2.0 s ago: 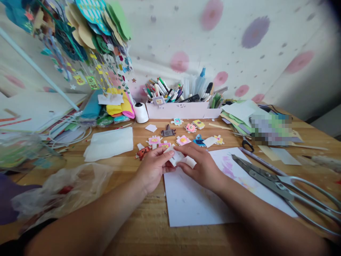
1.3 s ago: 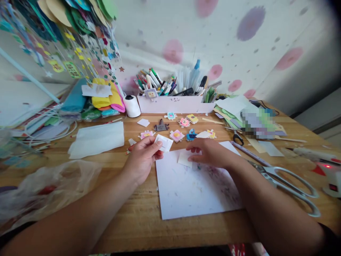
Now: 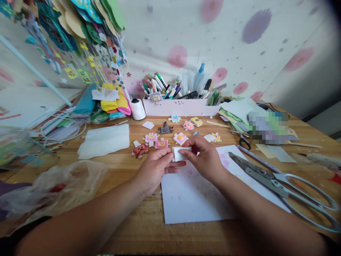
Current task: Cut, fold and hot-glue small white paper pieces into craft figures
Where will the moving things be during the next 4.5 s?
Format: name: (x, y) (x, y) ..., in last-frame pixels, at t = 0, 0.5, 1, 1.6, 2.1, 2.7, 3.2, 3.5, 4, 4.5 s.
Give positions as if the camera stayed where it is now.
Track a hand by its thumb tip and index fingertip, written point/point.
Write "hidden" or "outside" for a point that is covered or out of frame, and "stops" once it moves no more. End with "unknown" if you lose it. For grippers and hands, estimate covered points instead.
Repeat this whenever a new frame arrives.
small folded white paper piece: (175, 156) (175, 155) (177, 156) (178, 159) (176, 167) (177, 162) (177, 159) (220, 178) (254, 187) (238, 174)
small white paper square: (181, 154) (181, 154) (179, 152) (179, 157) (175, 166) (177, 163) (179, 161) (235, 183) (272, 188) (277, 189)
left hand: (177, 154)/(179, 155) (176, 152)/(181, 153) (179, 157)/(179, 154) (168, 159)/(178, 155) (174, 162)/(175, 158) (174, 161)/(172, 164) (177, 162)/(176, 160) (231, 185)/(221, 179) (250, 176)/(252, 177) (232, 170)/(227, 165)
right hand: (182, 150)/(185, 150) (182, 150)/(185, 149) (181, 154)/(178, 147) (186, 157)/(183, 158) (188, 162)/(182, 166) (171, 165)/(176, 168) (240, 189)/(229, 186) (264, 220)/(256, 186) (269, 199)/(263, 183) (302, 197)/(292, 183)

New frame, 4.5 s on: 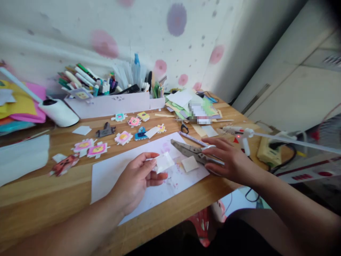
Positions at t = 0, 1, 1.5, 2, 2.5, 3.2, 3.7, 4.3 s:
small folded white paper piece: (164, 162) (162, 165) (163, 165) (164, 163) (164, 166) (164, 168) (162, 167) (158, 159)
white hot glue gun: (241, 134) (243, 129) (216, 180) (202, 191) (203, 188) (206, 198) (206, 193) (240, 142)
left hand: (158, 160)/(156, 157) (161, 165)/(153, 168) (160, 166)/(154, 170) (159, 167)/(157, 172) (159, 170)/(156, 174) (158, 168)/(154, 173) (157, 168)/(154, 173) (154, 159)/(150, 163)
right hand: (208, 165)/(204, 156) (237, 138)/(242, 138) (201, 190)/(201, 185) (196, 189)/(202, 198) (201, 189)/(207, 199) (202, 192)/(208, 200) (203, 188)/(211, 197) (229, 150)/(228, 149)

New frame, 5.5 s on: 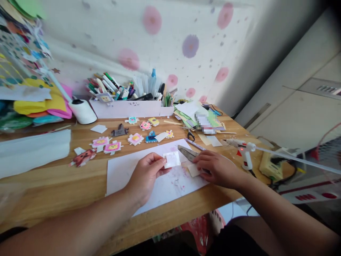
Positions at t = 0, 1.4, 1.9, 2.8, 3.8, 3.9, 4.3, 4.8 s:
small folded white paper piece: (172, 159) (172, 170) (177, 169) (174, 165) (174, 162) (174, 166) (171, 162) (173, 162)
small white paper square: (194, 170) (176, 168) (177, 166) (174, 163) (174, 162) (174, 166) (171, 162) (173, 162)
left hand: (168, 159)/(164, 164) (172, 166)/(168, 170) (174, 171)/(167, 174) (173, 169)/(170, 172) (174, 167)/(172, 168) (173, 167)/(169, 170) (171, 162)/(169, 166) (171, 163)/(168, 168)
right hand: (201, 173)/(200, 174) (188, 177)/(178, 171) (179, 177)/(178, 160) (174, 171)/(177, 166) (179, 169)/(181, 167) (182, 165)/(183, 164) (190, 168)/(192, 172) (175, 176)/(176, 176)

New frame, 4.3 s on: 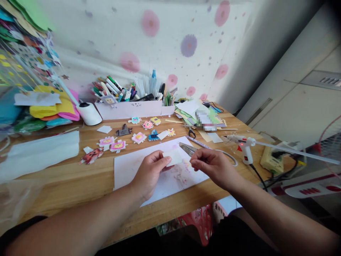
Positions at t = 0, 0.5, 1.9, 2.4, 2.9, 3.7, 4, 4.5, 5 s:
small folded white paper piece: (173, 157) (174, 157) (179, 168) (185, 172) (186, 169) (188, 166) (187, 165) (181, 165) (180, 165)
small white paper square: (173, 156) (174, 156) (179, 167) (185, 172) (186, 169) (188, 165) (187, 165) (181, 163) (180, 163)
left hand: (173, 157)/(170, 160) (173, 158)/(170, 162) (174, 165)/(182, 161) (176, 171)/(180, 154) (182, 171)/(179, 173) (178, 168)/(177, 162) (184, 169)/(183, 168) (176, 168)/(175, 173) (174, 168)/(176, 171)
right hand: (190, 162)/(192, 166) (176, 170)/(177, 170) (206, 171)/(205, 177) (188, 174)/(186, 160) (188, 174)/(187, 160) (192, 165)/(195, 166) (190, 166)/(195, 165) (182, 168)/(185, 167) (181, 169)/(182, 164)

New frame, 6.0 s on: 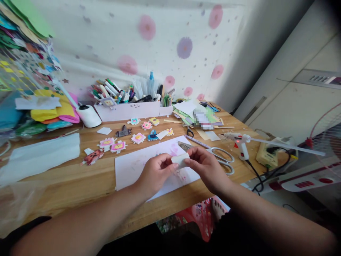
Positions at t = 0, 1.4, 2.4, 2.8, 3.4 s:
small folded white paper piece: (180, 161) (131, 160) (128, 160) stops
small white paper square: (180, 160) (131, 159) (128, 160) stops
left hand: (179, 164)/(177, 167) (124, 162)/(126, 149) (122, 165)/(126, 153) (117, 156)/(121, 156) (121, 159)/(114, 167)
right hand: (184, 159)/(188, 158) (192, 163)/(190, 160) (187, 157)/(183, 155) (182, 155)/(183, 157) (191, 152)/(189, 153)

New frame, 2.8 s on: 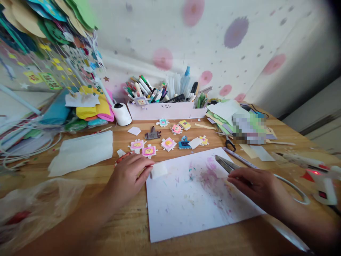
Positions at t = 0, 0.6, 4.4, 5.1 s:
left hand: (151, 167)/(154, 167) (155, 171)/(147, 180) (149, 165)/(146, 174) (154, 179)/(154, 167)
right hand: (230, 179)/(229, 182) (240, 175)/(235, 175) unknown

